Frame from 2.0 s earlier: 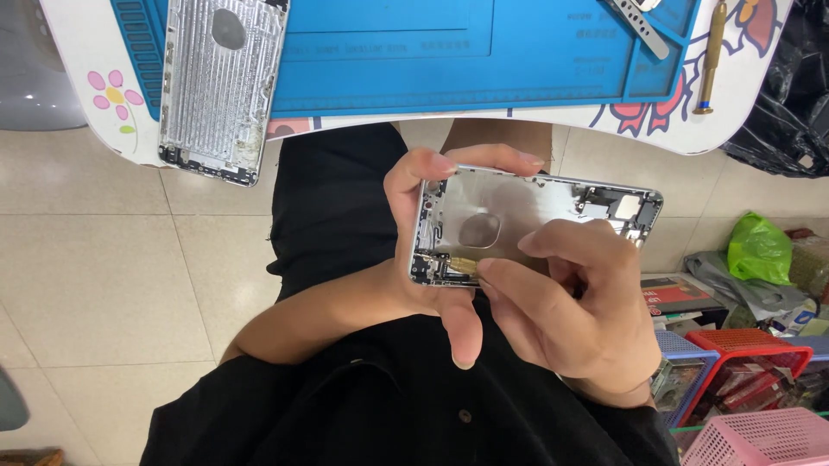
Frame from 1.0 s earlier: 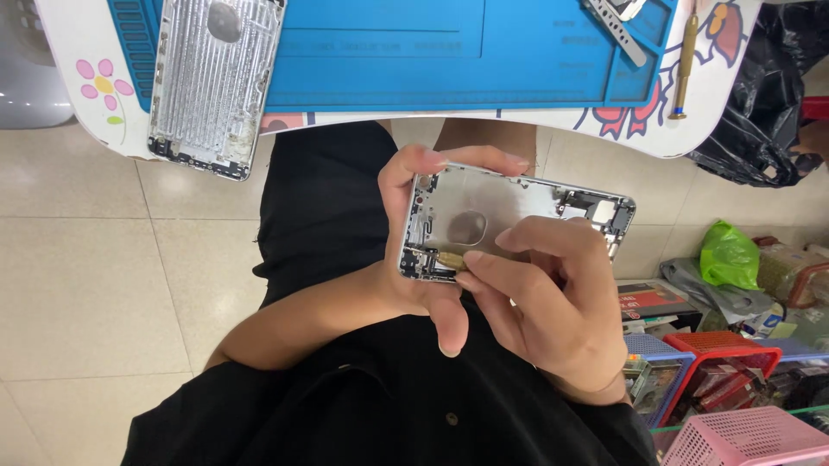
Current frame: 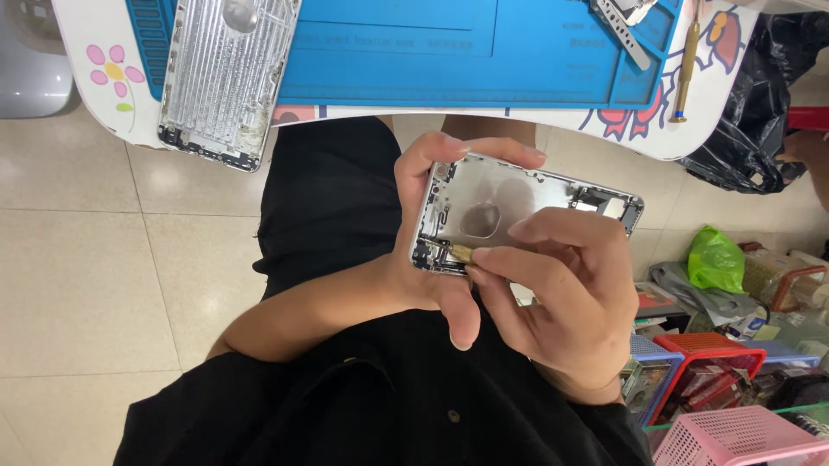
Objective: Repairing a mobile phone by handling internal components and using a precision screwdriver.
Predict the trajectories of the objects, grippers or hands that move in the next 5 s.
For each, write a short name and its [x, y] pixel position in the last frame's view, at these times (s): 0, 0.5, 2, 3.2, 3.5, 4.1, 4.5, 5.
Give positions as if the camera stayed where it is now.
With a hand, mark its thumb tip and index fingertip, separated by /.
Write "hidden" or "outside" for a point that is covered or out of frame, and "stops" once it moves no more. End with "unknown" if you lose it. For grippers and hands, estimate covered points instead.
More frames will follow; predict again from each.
silver phone back housing: [523, 227] [521, 231] [520, 217] [492, 165] [473, 127] [489, 156] [485, 185] [489, 202]
brass precision screwdriver: [516, 269] [517, 275] [515, 263] [565, 234] [589, 138] [571, 128] [568, 154] [576, 171]
left hand: [451, 334]/[452, 141] [451, 342]/[444, 159] [449, 331]/[445, 152] [372, 150]/[465, 62] [369, 19]/[495, 16] [439, 76]/[482, 45] [443, 120]/[486, 80] [447, 140]/[488, 101]
right hand: [472, 261]/[489, 250] [473, 266]/[485, 243] [472, 254]/[486, 230] [526, 223]/[552, 208] [590, 136]/[622, 119] [536, 149]/[595, 94] [533, 176]/[591, 129] [540, 191]/[602, 147]

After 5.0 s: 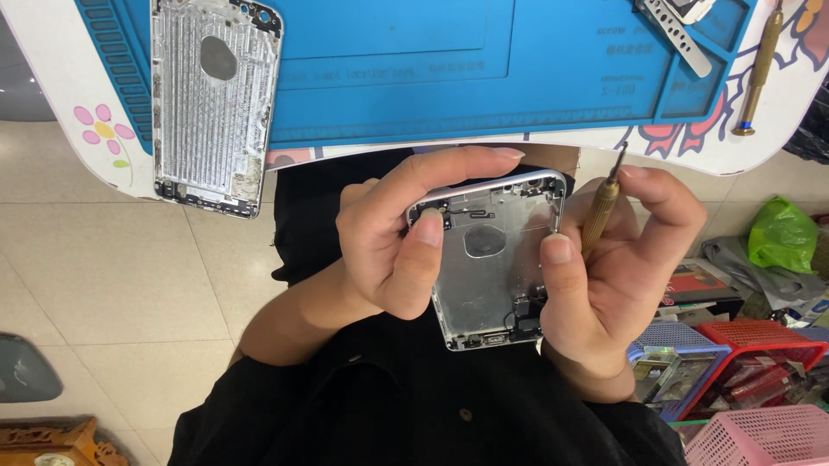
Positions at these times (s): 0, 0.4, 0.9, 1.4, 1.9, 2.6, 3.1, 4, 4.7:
silver phone back housing: [490, 263] [485, 262] [491, 324] [493, 333] [495, 329] [497, 325] [500, 326] [468, 175] [476, 115]
brass precision screwdriver: [597, 217] [588, 212] [639, 206] [621, 223] [611, 224] [608, 223] [602, 220] [602, 170] [639, 160]
left hand: [434, 212]/[488, 154] [432, 212]/[484, 154] [472, 251]/[544, 199] [474, 260]/[540, 217] [480, 258]/[542, 207] [485, 255]/[542, 211] [487, 254]/[541, 206] [404, 96]/[445, 55] [380, 38]/[416, 7]
right hand: [554, 238]/[632, 189] [541, 233]/[617, 173] [510, 236]/[627, 164] [517, 246]/[611, 176] [513, 244]/[600, 177] [517, 246]/[606, 183] [512, 247]/[595, 181] [577, 163]/[589, 175] [569, 155]/[611, 174]

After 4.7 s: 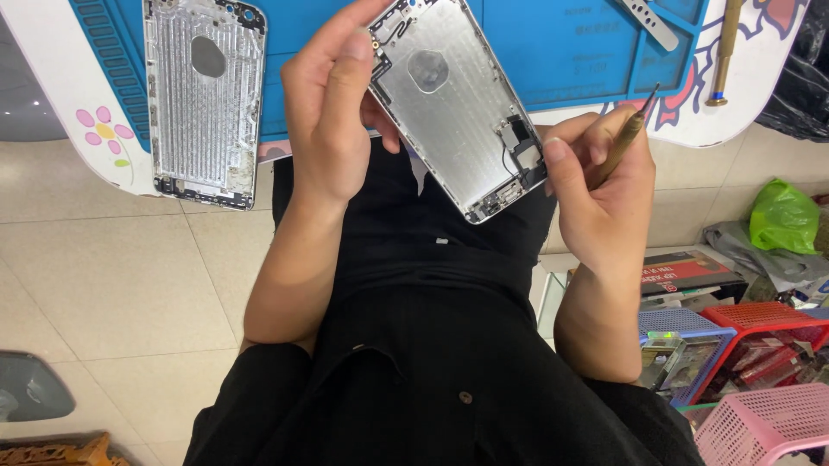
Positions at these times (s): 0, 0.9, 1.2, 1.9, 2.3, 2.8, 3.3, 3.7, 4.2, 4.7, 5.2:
silver phone back housing: [453, 109] [460, 67] [462, 58] [467, 75] stops
brass precision screwdriver: [619, 146] [628, 39] [636, 64] [530, 256] [528, 289] [578, 268] [668, 331] [630, 303] [620, 304] stops
left hand: [359, 41]/[393, 10] [397, 74]/[358, 11] [412, 81]/[357, 6] [492, 312]/[475, 246] [494, 305]/[478, 272] [480, 295]/[467, 272] [484, 285]/[471, 267] [500, 304]/[493, 277] [493, 307]/[486, 281] stops
right hand: [552, 145]/[593, 161] [555, 48]/[609, 66] [557, 32]/[611, 79] [532, 244]/[536, 239] [525, 285]/[534, 268] [564, 286]/[606, 256] [684, 352]/[619, 280] [651, 350]/[574, 279] [628, 344]/[560, 277] stops

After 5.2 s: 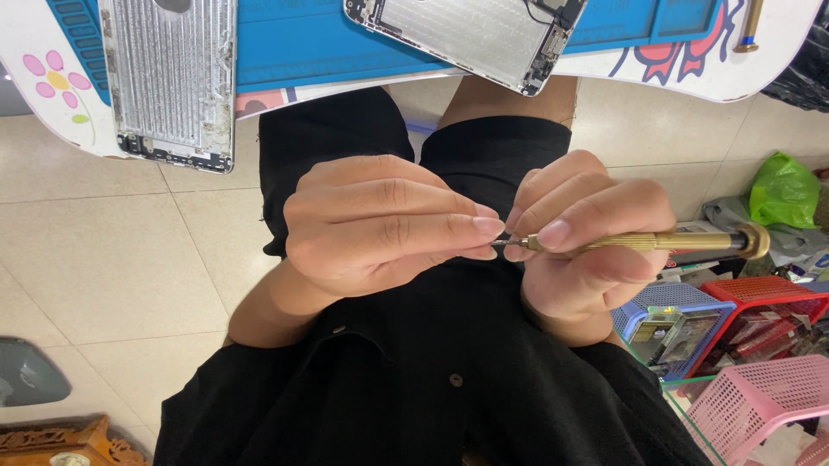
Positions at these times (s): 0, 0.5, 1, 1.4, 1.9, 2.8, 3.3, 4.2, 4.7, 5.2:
brass precision screwdriver: [632, 241] [631, 242] [626, 242] [610, 236] [607, 235] [555, 138] [463, 50] [462, 46] [456, 45] [447, 45]
left hand: [495, 251]/[489, 225] [496, 256]/[488, 222] [496, 274]/[486, 229] [481, 266]/[455, 229] [481, 267]/[456, 238] [367, 124]/[348, 103] [367, 85]/[345, 28] [398, 74]/[345, 15] [396, 84]/[348, 15] [401, 75]/[350, 21]
right hand: [641, 281]/[562, 225] [639, 279]/[563, 223] [632, 284]/[553, 230] [626, 276]/[541, 226] [617, 271]/[538, 224] [533, 142]/[550, 132] [456, 48]/[455, 12] [436, 67]/[471, 14] [437, 48]/[444, 21] [429, 43]/[441, 18]

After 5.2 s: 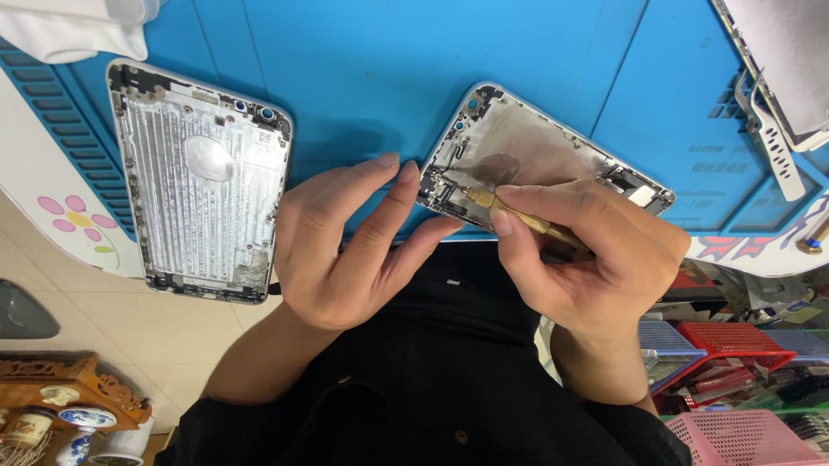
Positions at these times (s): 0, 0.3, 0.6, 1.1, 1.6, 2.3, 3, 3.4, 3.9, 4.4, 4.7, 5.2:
brass precision screwdriver: [521, 216] [519, 214] [519, 215] [518, 217] [513, 205] [494, 218] [493, 215] [487, 225] [486, 215] stops
left hand: [458, 217]/[413, 172] [454, 219]/[413, 172] [460, 215]/[413, 175] [463, 218]/[416, 177] [458, 211]/[409, 174] [445, 209]/[396, 179] [444, 216]/[398, 183] [438, 215]/[394, 188] [439, 216]/[393, 187] [438, 218]/[391, 186] [435, 216]/[391, 186] [440, 220]/[393, 191]
right hand: [499, 202]/[520, 185] [500, 198]/[520, 183] [499, 200]/[524, 186] [495, 202]/[517, 188] [488, 197]/[505, 176] [472, 211]/[494, 187] [468, 208]/[489, 202] [465, 218]/[492, 204] [466, 209]/[477, 209] [465, 211]/[478, 208] [461, 205]/[478, 206] [474, 206]/[479, 202]

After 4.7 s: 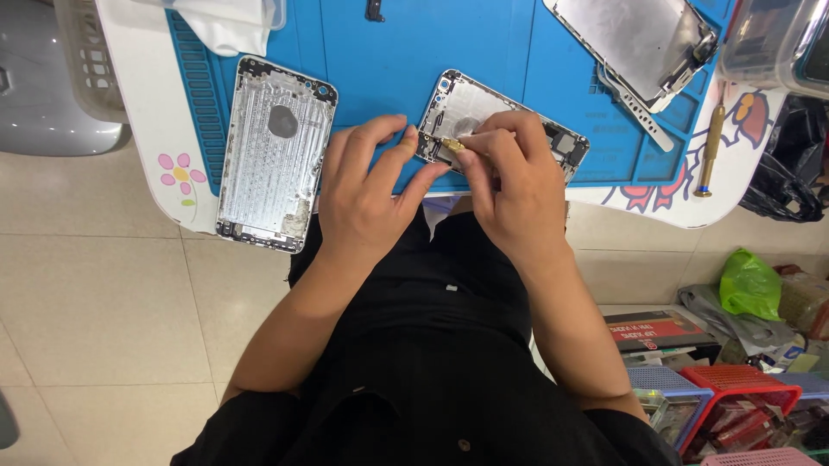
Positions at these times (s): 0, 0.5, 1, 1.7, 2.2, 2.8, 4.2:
silver phone back housing: [500, 137] [501, 136] [506, 137] [506, 119] [510, 109] [509, 103] [508, 111]
brass precision screwdriver: [474, 157] [475, 156] [475, 155] [478, 152] [481, 147] [479, 145] [515, 154]
right hand: [457, 153]/[469, 144] [465, 153]/[469, 143] [462, 156]/[471, 141] [462, 155]/[466, 130] [460, 157]/[473, 120] [457, 153]/[470, 127] [494, 160]/[508, 145]

